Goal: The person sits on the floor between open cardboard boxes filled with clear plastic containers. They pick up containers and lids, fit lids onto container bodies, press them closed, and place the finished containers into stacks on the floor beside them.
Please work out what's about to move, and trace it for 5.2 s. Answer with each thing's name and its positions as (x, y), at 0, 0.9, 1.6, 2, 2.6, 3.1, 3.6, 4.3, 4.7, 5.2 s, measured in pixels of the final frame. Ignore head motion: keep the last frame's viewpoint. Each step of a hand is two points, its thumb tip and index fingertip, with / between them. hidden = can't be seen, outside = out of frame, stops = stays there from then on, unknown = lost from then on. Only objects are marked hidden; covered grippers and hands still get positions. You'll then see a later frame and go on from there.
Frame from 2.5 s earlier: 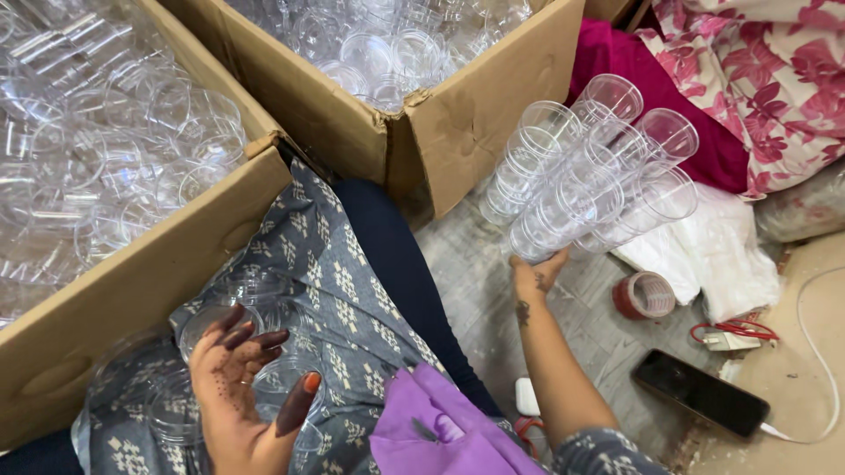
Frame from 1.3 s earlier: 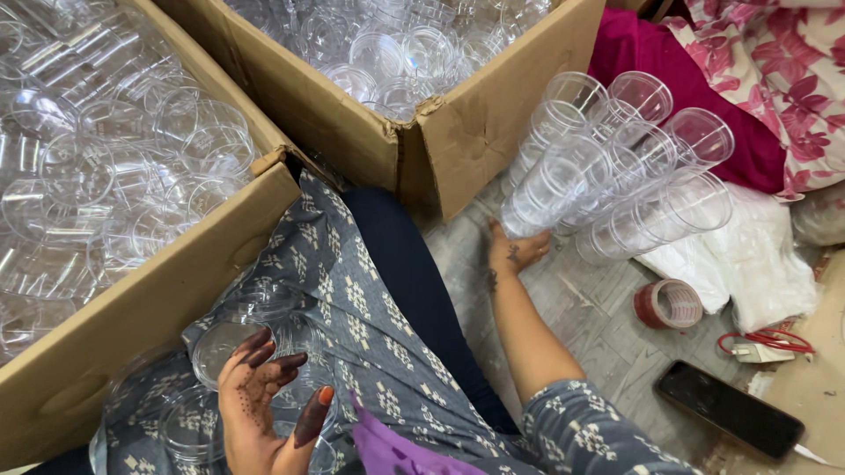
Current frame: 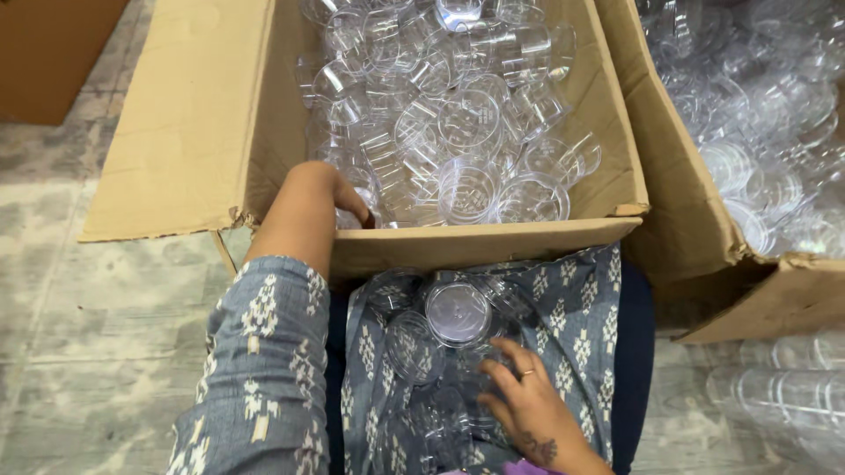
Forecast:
clear plastic container: hidden (474, 423) (517, 457) (528, 461) (731, 469) (740, 467) (750, 464) stops
clear round lid: (482, 363) (677, 396) (562, 471) outside (745, 471) hidden hidden hidden hidden hidden
clear plastic container: hidden hidden hidden hidden hidden hidden hidden (564, 171) (542, 317) (556, 410)
clear round lid: hidden hidden hidden hidden hidden hidden hidden (589, 382) (625, 391) (584, 427)
left hand: (378, 237)/(359, 221) (413, 404)/(480, 344) outside/(515, 375) outside/(526, 394) (484, 393)/(436, 323) (498, 387)/(463, 318) (517, 178)/(501, 110) (539, 147)/(527, 142) (567, 316)/(538, 279) (571, 401)/(566, 350)
right hand: (483, 402)/(483, 364) (627, 425)/(699, 357) outside/(548, 413) outside/(552, 407) (695, 466)/(766, 459) (718, 449)/(770, 448) (477, 414)/(458, 353) (572, 413)/(597, 358) (577, 439)/(672, 367) outside/(617, 395)

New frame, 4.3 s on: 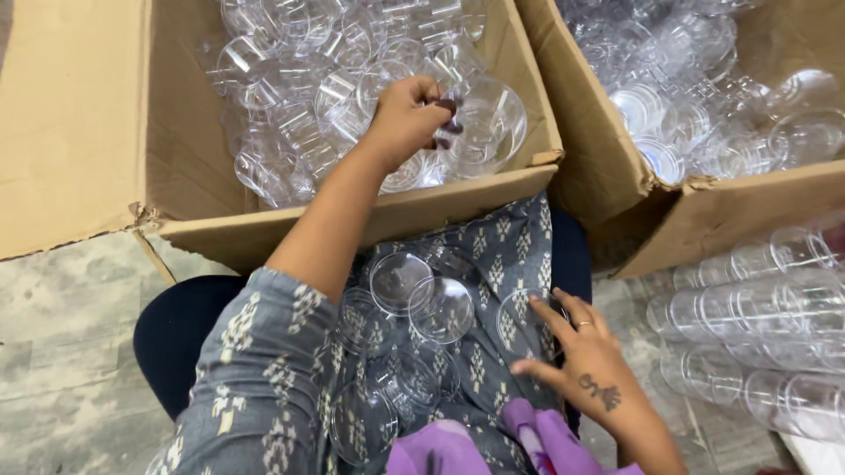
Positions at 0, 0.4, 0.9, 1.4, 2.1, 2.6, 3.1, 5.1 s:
clear plastic container: (481, 125) (467, 265) (492, 350) (520, 366) (547, 414) (551, 437) (559, 422) (728, 387)
clear round lid: (531, 323) (548, 320) (518, 361) (556, 374) (584, 427) (590, 450) (596, 424) (741, 387)
left hand: (452, 104)/(441, 101) (488, 260)/(460, 231) (504, 340)/(497, 294) (535, 408)/(514, 336) outside/(550, 367) outside/(558, 394) outside/(567, 384) (451, 327)/(376, 230)
right hand: (519, 355)/(536, 300) (513, 373)/(584, 290) (503, 417)/(541, 325) (534, 431)/(555, 317) outside/(583, 376) outside/(593, 395) (609, 468)/(595, 382) (698, 386)/(779, 383)

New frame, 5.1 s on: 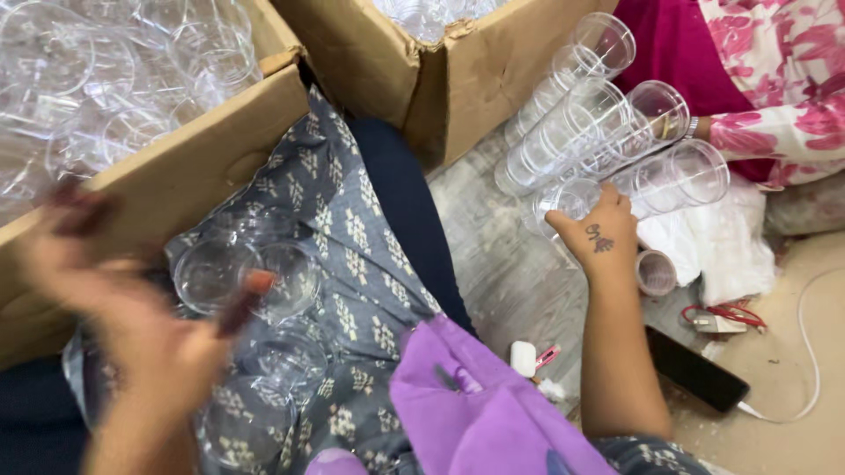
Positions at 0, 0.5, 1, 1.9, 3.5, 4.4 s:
clear plastic container: hidden hidden hidden (344, 287) (582, 194) (573, 202)
clear round lid: hidden hidden hidden (377, 283) (595, 185) hidden
left hand: (256, 287)/(76, 222) (155, 127)/(27, 8) (161, 79)/outside (355, 375)/(273, 243) (140, 158)/(17, 51) outside
right hand: (549, 219)/(603, 184) (454, 220)/(465, 193) (276, 309)/(248, 275) (378, 364)/(334, 232) (537, 203)/(585, 166) (339, 270)/(333, 255)

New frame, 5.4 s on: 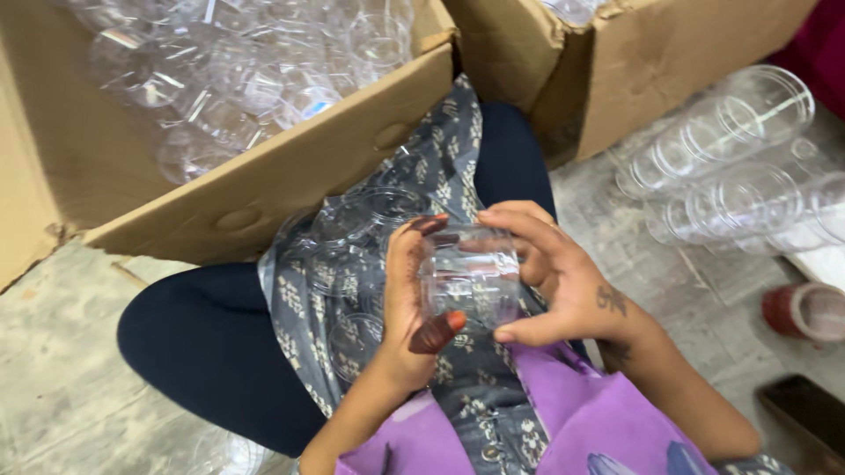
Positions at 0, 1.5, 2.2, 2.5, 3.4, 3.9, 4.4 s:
clear plastic container: (465, 277) (517, 289) (765, 187) hidden hidden hidden hidden
clear round lid: (506, 277) (547, 285) (784, 181) hidden hidden hidden hidden
clear plastic container: hidden hidden hidden hidden (303, 80) outside (450, 310)
clear round lid: hidden hidden hidden hidden (495, 190) (510, 174) (482, 305)
clear plastic container: hidden hidden hidden hidden hidden (186, 186) (284, 254)
clear plastic container: hidden hidden hidden hidden hidden (242, 201) (298, 282)
left hand: (460, 316)/(424, 224) (515, 340)/(475, 244) (442, 279)/(388, 221) (330, 198)/(256, 155) (316, 123)/(301, 49) (141, 212)/(128, 72) (455, 366)/(459, 279)
right hand: (505, 340)/(485, 221) (542, 330)/(549, 218) (732, 206)/outside (514, 191)/(535, 142) (493, 226)/(508, 174) (511, 223)/(551, 99) (521, 350)/(446, 256)

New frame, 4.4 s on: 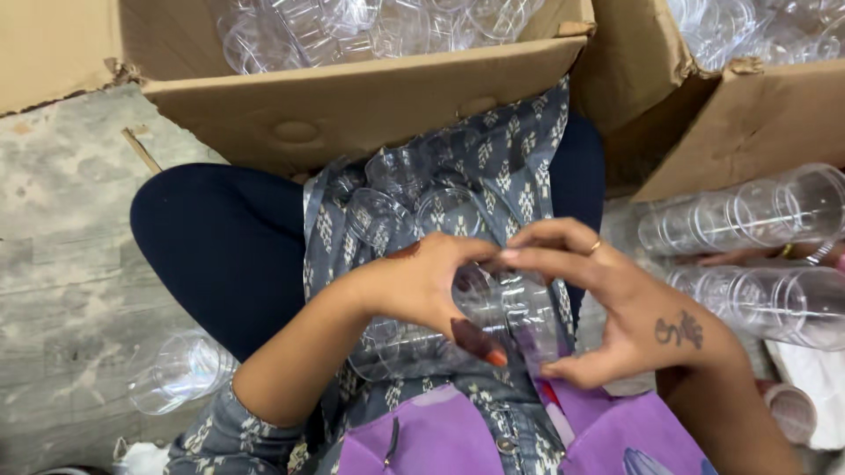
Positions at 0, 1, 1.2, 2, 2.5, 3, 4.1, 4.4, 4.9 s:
clear plastic container: (499, 303) (663, 251) (658, 245) (621, 258) stops
clear round lid: (535, 310) (692, 254) (664, 238) (624, 254) (624, 254) (624, 254) (624, 254) (624, 254) hidden
clear plastic container: (366, 182) (418, 307) (397, 317) (422, 292) (444, 289) (458, 297) (469, 314) (476, 326) (648, 255)
clear round lid: hidden (445, 217) (445, 217) (453, 212) (555, 236) (491, 291) (502, 309) (518, 321) (658, 252)
clear plastic container: (368, 223) (375, 344) (359, 350) (378, 342) (398, 339) (399, 345) (405, 355) (392, 352) (369, 347)
left hand: (484, 359)/(500, 276) (431, 352)/(454, 289) (374, 370)/(430, 285) (417, 342)/(433, 255) (453, 327)/(443, 257) (464, 353)/(455, 263) (461, 370)/(458, 266) (442, 378)/(439, 274) (351, 403)/(397, 285)
right hand: (552, 365)/(516, 251) (626, 296)/(667, 203) (629, 261)/(677, 197) (473, 231)/(476, 221) (530, 272)/(555, 191) (502, 362)/(466, 255) (499, 369)/(468, 280) (532, 373)/(513, 293) (633, 280)/(642, 223)

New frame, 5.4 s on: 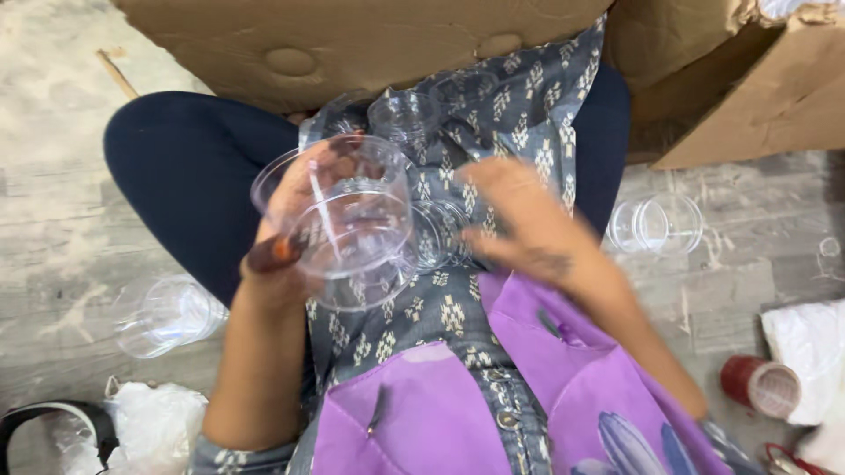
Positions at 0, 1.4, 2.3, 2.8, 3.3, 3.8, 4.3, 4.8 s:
clear plastic container: (339, 218) (430, 248) (451, 253) (498, 264) (536, 258) (544, 248) (496, 256) (478, 239)
clear round lid: (440, 235) (465, 224) (472, 245) (545, 268) (590, 264) (588, 265) (543, 265) (514, 240)
left hand: (297, 239)/(346, 145) (470, 296)/(430, 188) (467, 309)/(433, 200) (464, 317)/(473, 197) (494, 285)/(527, 192) (509, 261)/(525, 169) (446, 288)/(496, 225) (447, 259)/(462, 252)
right hand: (479, 243)/(480, 179) (475, 256)/(481, 206) (458, 291)/(450, 212) (490, 322)/(512, 240) (529, 310)/(575, 235) (513, 290)/(566, 234) (502, 289)/(512, 260) (505, 261)/(499, 248)

